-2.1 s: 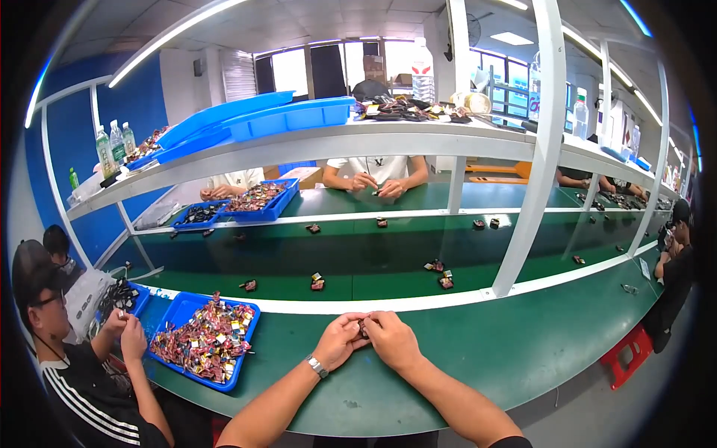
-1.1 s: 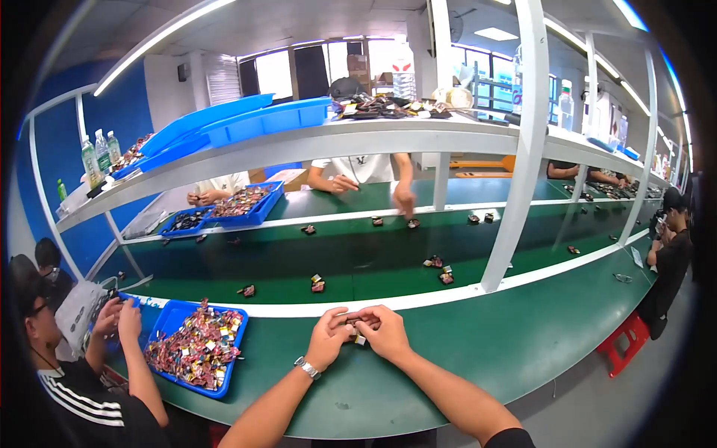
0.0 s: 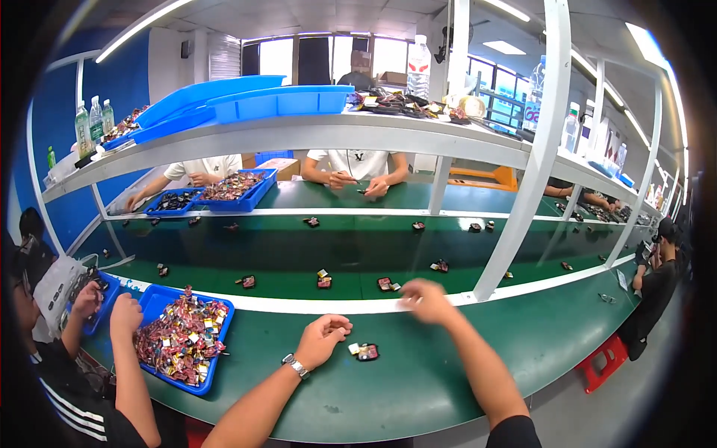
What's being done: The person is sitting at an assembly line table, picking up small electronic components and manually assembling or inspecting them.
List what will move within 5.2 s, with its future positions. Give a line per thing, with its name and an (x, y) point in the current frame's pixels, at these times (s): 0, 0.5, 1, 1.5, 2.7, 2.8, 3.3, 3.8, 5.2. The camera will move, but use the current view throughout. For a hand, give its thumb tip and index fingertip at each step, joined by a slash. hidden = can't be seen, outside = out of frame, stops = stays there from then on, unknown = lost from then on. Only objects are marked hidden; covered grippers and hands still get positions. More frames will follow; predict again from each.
small black wired electronic module: (365, 352) (366, 358) (347, 380) stops
small black wired electronic module: (440, 267) (452, 265) (337, 345) (340, 340) (345, 334) (347, 334) (345, 333) (345, 333) (348, 326)
left hand: (342, 330)/(347, 323) (361, 346)/(368, 333) (329, 317)/(343, 316) (338, 328)/(347, 317) (337, 329)/(345, 320) (338, 329)/(346, 320) (334, 328)/(342, 320) stops
right hand: (398, 307)/(403, 292) (452, 272)/(460, 259) (352, 341)/(339, 307) (353, 340)/(347, 329) (346, 339)/(346, 334) (347, 340)/(346, 335) (344, 336)/(344, 331) (345, 335)/(342, 330) (350, 335)/(347, 327)

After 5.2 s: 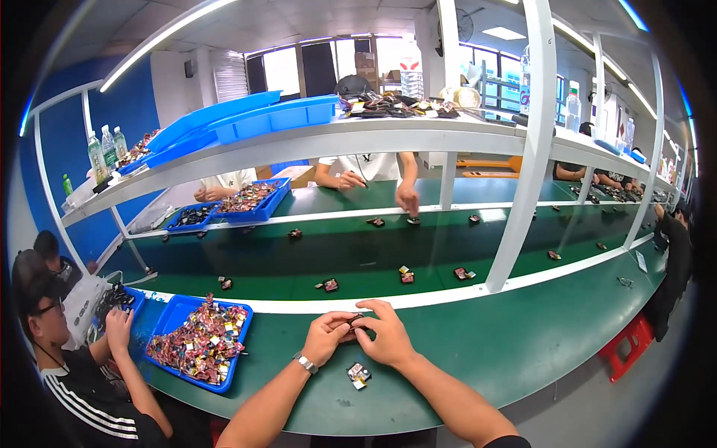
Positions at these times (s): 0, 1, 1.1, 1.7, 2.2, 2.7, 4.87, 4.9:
small black wired electronic module: (355, 323) (327, 331) (329, 331) (309, 316) (354, 277) (411, 281) stops
small black wired electronic module: (407, 276) (407, 276) (407, 276) (407, 276) (407, 276) (432, 274) (346, 329) (348, 328)
right hand: (360, 331)/(357, 324) (358, 325)/(357, 319) (360, 324)/(359, 318) (350, 327)/(349, 309) (387, 284)/(390, 272) (439, 280)/(451, 271) (359, 331)/(359, 327) (359, 330)/(359, 326)

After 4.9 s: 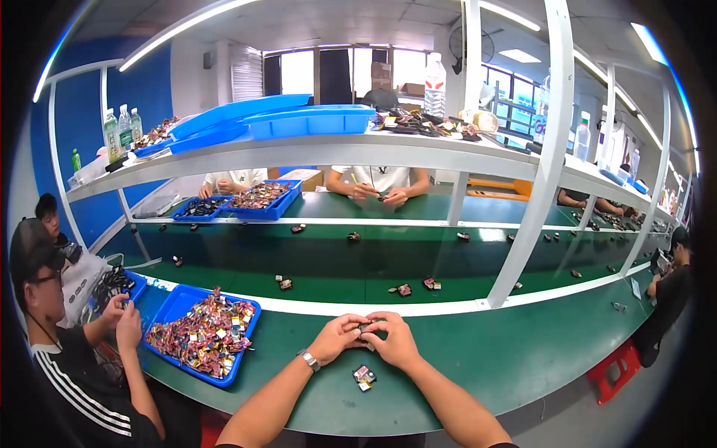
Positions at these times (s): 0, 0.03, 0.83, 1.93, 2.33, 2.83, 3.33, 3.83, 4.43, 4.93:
small black wired electronic module: (366, 329) (368, 329) (377, 329) (366, 327) (357, 326) (362, 330) (384, 310) (401, 297) stops
small black wired electronic module: (402, 290) (402, 290) (402, 290) (402, 290) (402, 290) (402, 290) (402, 290) (447, 286) (366, 336) (355, 338)
left hand: (360, 332)/(367, 322) (360, 332)/(367, 322) (358, 330)/(365, 322) (355, 326)/(360, 317) (357, 326)/(362, 317) (358, 325)/(361, 318) (349, 320)/(350, 309) (351, 325)/(354, 317) (351, 319)/(363, 319) (359, 327)/(368, 320)
right hand: (366, 335)/(367, 332) (367, 334)/(367, 331) (367, 337)/(364, 329) (363, 332)/(363, 324) (365, 331)/(365, 324) (365, 330)/(365, 320) (376, 306)/(378, 299) (440, 289)/(454, 279) (377, 338)/(374, 312) (373, 342)/(370, 332)

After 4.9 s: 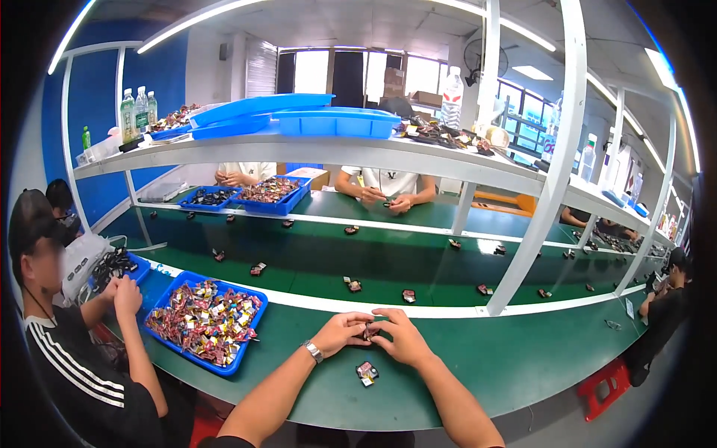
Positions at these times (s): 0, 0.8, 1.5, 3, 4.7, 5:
small black wired electronic module: (369, 332) (382, 325) (399, 321) (414, 306) (390, 285) (408, 264)
left hand: (364, 324)/(372, 318) (365, 331)/(373, 323) (366, 334)/(373, 322) (356, 322)/(361, 316) (352, 328)/(355, 321) (346, 323)/(349, 316)
right hand: (376, 340)/(375, 331) (378, 342)/(378, 336) (374, 337)/(373, 334) (366, 327)/(368, 321) (360, 327)/(363, 319) (372, 290)/(379, 287)

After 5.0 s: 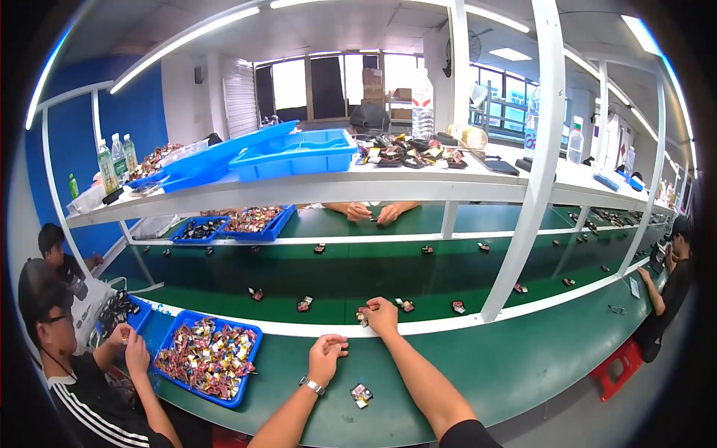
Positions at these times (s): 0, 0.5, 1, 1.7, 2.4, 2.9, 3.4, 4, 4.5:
small black wired electronic module: (407, 306) (414, 305) (346, 357) (346, 349) stops
left hand: (338, 345)/(340, 339) (339, 344)/(342, 339) (341, 346)/(354, 347) (344, 348)/(351, 341) (342, 347)/(345, 341) (345, 350)/(350, 343) (345, 349)/(349, 342) (347, 355)/(352, 342) (342, 350)/(346, 341)
right hand: (362, 309)/(368, 304) (409, 314)/(422, 300) (360, 364)/(351, 344) (353, 351)/(352, 342) (356, 355)/(350, 349) stops

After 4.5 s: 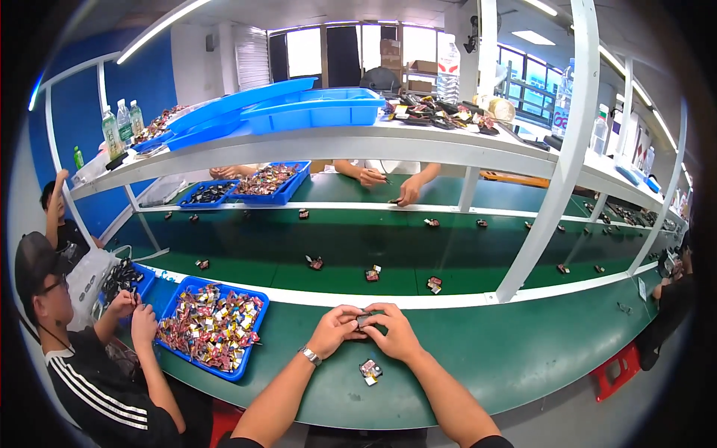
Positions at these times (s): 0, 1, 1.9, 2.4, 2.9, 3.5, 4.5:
small black wired electronic module: (364, 320) (366, 321) (364, 322) (362, 323) (360, 320) (368, 323) (392, 282)
right hand: (368, 330)/(365, 324) (368, 329)/(368, 324) (362, 331)/(359, 324) (366, 331)/(362, 323) (363, 330)/(360, 321) (368, 322)/(371, 318) (392, 279)/(397, 277)

